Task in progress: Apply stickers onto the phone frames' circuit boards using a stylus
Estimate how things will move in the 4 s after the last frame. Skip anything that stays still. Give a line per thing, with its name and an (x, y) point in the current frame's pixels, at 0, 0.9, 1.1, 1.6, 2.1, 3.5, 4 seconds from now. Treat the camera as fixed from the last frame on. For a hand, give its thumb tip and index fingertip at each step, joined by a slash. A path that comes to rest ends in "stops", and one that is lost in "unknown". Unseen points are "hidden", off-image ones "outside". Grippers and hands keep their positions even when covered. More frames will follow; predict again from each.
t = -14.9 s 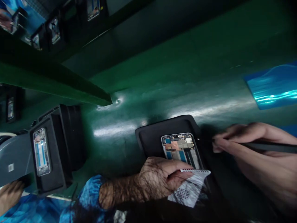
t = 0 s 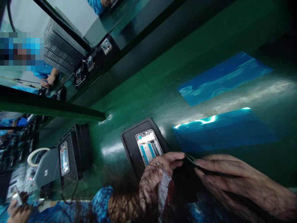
white sticker sheet: (165, 191) (176, 180) (176, 173) (185, 172) (179, 168) (168, 163) (167, 163)
black tweezer-like stylus: (225, 175) (235, 163) (238, 160) (233, 160) (237, 157) hidden (223, 154)
left hand: (162, 170)/(171, 174) (177, 159)/(178, 165) (175, 154)/(179, 160) (182, 154)/(184, 163) (179, 151)/(180, 157) (168, 147)/(171, 152) (167, 149)/(172, 154)

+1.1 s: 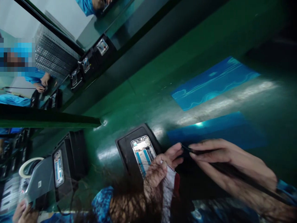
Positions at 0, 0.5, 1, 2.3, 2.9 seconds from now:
white sticker sheet: (170, 187) (178, 187) (173, 182) (161, 175) (161, 176)
black tweezer-like stylus: (230, 170) (225, 171) (229, 167) hidden (215, 164)
left hand: (168, 167)/(173, 171) (175, 167)/(177, 175) (172, 163)/(173, 168) (161, 159)/(165, 163) (160, 160)/(166, 165)
right hand: (196, 160)/(197, 164) (197, 158)/(194, 162) (197, 151)/(194, 156) unknown

